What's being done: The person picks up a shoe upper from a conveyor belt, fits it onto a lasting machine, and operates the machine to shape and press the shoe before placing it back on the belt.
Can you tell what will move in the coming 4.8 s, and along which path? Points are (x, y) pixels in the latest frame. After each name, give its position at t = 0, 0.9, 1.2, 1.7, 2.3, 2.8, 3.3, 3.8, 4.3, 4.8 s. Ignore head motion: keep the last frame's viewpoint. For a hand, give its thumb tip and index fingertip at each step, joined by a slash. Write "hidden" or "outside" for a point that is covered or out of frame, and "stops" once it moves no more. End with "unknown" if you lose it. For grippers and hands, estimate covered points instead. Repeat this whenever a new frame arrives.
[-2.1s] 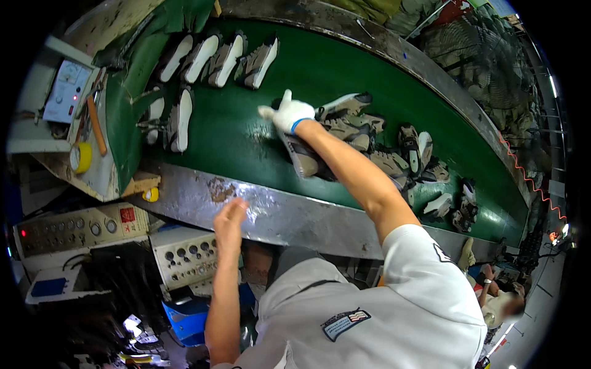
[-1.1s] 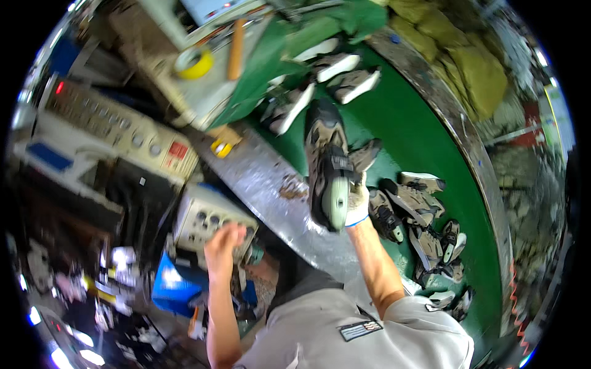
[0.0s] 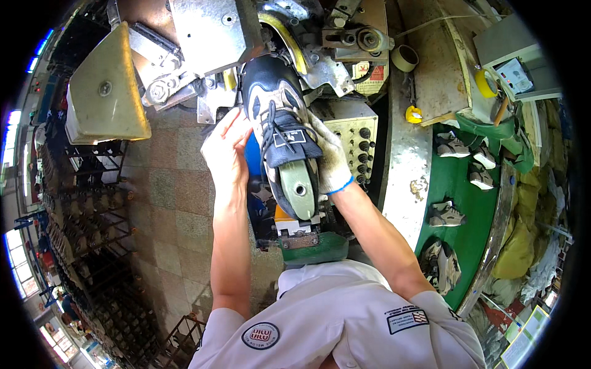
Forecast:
grey and black shoe on a last: (283, 137) (276, 135) (276, 139) (276, 150) stops
grey and black shoe on a last: hidden hidden hidden (277, 190) (268, 219) (334, 220) (416, 239) (441, 244) stops
grey and black shoe on a last: (452, 146) (452, 146) (452, 146) (452, 146) (452, 146) (452, 146) (452, 146) (452, 159) (444, 172) (319, 172)
left hand: (241, 124)/(236, 111) (252, 131)/(277, 135) (252, 136)/(272, 139) (283, 202)/(263, 200) (263, 247)/(250, 226) (331, 218)/(344, 197) (445, 227)/(436, 225) (388, 214)/(384, 211) (369, 173)/(365, 170) (277, 143)/(275, 135)
right hand: (307, 126)/(298, 110) (298, 124)/(290, 120) (300, 123)/(289, 127) (391, 174)/(383, 159) (378, 196)/(371, 179) (397, 201)/(378, 196) (469, 238)/(458, 231) (449, 162)/(447, 175) (449, 190)/(435, 175) (347, 167)/(334, 149)

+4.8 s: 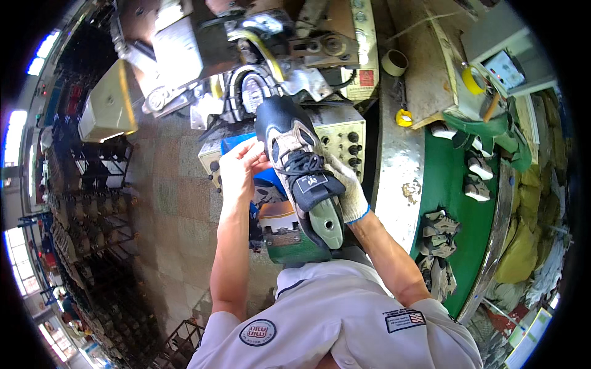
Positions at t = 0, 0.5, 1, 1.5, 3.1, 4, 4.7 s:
grey and black shoe on a last: (265, 194) (265, 194) hidden hidden (353, 223) (442, 268) (442, 268)
grey and black shoe on a last: (299, 171) (264, 137) (264, 139) (262, 145) (274, 170) hidden hidden
grey and black shoe on a last: (477, 188) (477, 188) (477, 188) (477, 188) (477, 188) (477, 188) (468, 212)
left hand: (261, 145)/(261, 139) (228, 123)/(230, 116) (242, 139)/(263, 142) (243, 140)/(259, 147) (337, 209)/(342, 190) (405, 206)/(398, 200) (394, 179)/(390, 176)
right hand: (325, 165)/(315, 150) (287, 129)/(278, 114) (285, 132)/(277, 127) (283, 127)/(271, 133) (400, 202)/(379, 187) (469, 235)/(465, 243) (464, 231)/(460, 213)

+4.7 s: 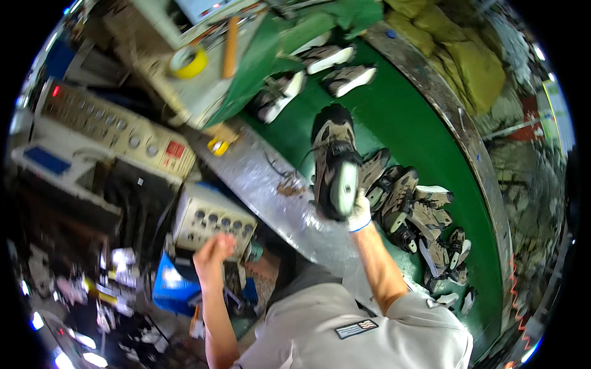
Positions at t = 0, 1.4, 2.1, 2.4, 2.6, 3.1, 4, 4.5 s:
grey and black shoe on a last: hidden hidden hidden hidden hidden (216, 290) (223, 309) (382, 207)
grey and black shoe on a last: (335, 162) (151, 291) (151, 291) (156, 296) stops
left hand: (221, 242)/(224, 236) (161, 296)/(162, 289) (152, 295)/(155, 286) (155, 295)/(156, 288) (155, 296)/(157, 288) (227, 296)/(227, 300) (180, 321)/(190, 311) (292, 238)/(288, 228)
right hand: (352, 183)/(333, 169) (146, 279)/(147, 281) (150, 275)/(151, 282) (146, 276)/(150, 281) (144, 273)/(148, 278) (220, 257)/(222, 249) (197, 304)/(191, 298) (389, 175)/(396, 171)

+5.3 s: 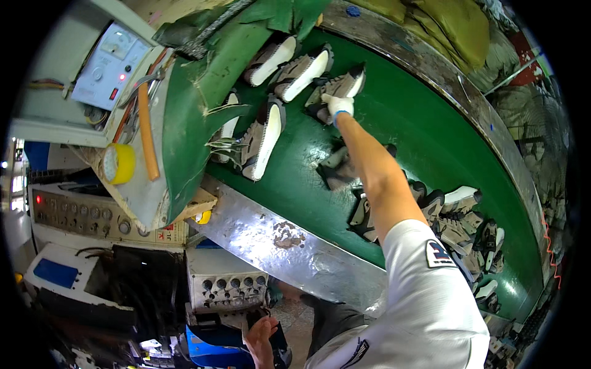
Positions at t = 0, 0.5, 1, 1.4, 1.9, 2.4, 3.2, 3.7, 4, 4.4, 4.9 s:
grey and black shoe on a last: hidden hidden hidden hidden hidden hidden hidden (259, 314) (258, 349) outside (313, 302)
grey and black shoe on a last: (336, 93) (286, 274) (219, 360) (190, 358) (189, 346) (192, 342) (200, 336) (189, 322) (189, 322) hidden hidden
left hand: (265, 320)/(266, 316) (219, 322)/(225, 310) (192, 363)/(193, 357) (176, 368)/(172, 362) (183, 362)/(185, 350) (183, 357)/(187, 348) (192, 358)/(195, 348) (256, 326)/(246, 326) outside/(247, 360) outside (270, 321)/(268, 306)
right hand: (326, 93)/(340, 99) (306, 270)/(278, 254) (204, 363)/(201, 353) (174, 364)/(173, 355) (175, 350)/(174, 345) (178, 346)/(178, 343) (181, 345)/(185, 337) (229, 335)/(231, 321) (218, 352)/(217, 338) outside (300, 308)/(295, 294)

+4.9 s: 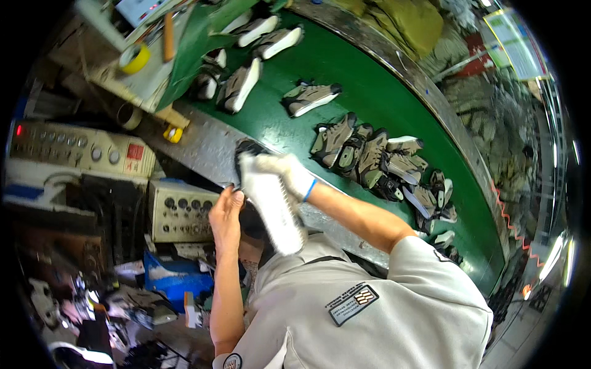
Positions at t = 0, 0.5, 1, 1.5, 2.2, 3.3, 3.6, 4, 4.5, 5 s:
grey and black shoe on a last: (270, 196) (328, 115) stops
grey and black shoe on a last: hidden hidden hidden hidden hidden hidden hidden hidden (212, 270) (212, 320)
grey and black shoe on a last: (240, 85) (240, 85) (220, 128) (160, 290) (132, 303) (136, 298) (139, 299) (143, 300) (136, 302) (136, 302)
left hand: (232, 196)/(229, 192) (232, 218)/(229, 211) (203, 246)/(202, 240) (127, 284)/(121, 277) (132, 310)/(130, 301) (140, 300)/(145, 287) (142, 298)/(144, 286) (138, 300)/(139, 286) (220, 273)/(221, 282) (223, 335)/(214, 333)
right hand: (262, 161)/(255, 164) (264, 90)/(278, 90) (227, 126)/(223, 127) (159, 264)/(158, 275) (124, 287)/(122, 284) (129, 279)/(133, 284) (129, 277)/(134, 281) (129, 270)/(133, 271) (209, 213)/(209, 211) (178, 278)/(178, 262)

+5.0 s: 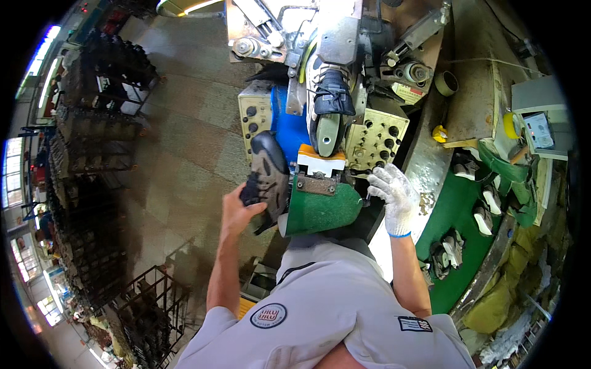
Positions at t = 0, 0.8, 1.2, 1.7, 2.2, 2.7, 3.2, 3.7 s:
grey and black shoe on a last: (266, 180) (410, 237) (419, 245) (421, 250) (412, 245) (419, 251) (420, 256) (418, 259)
left hand: (264, 205)/(259, 188) (433, 225)/(444, 186) (440, 225)/(452, 201) (440, 230)/(447, 201) (448, 193)/(445, 195) (449, 226)/(450, 217) (444, 237)/(450, 222) (445, 247)/(446, 237)
right hand: (396, 180)/(387, 166) (412, 245)/(405, 210) (453, 228)/(430, 203) (443, 206)/(426, 196) (429, 216)/(422, 203) (427, 236)/(425, 213) (428, 243)/(429, 216) (420, 250)/(418, 233)

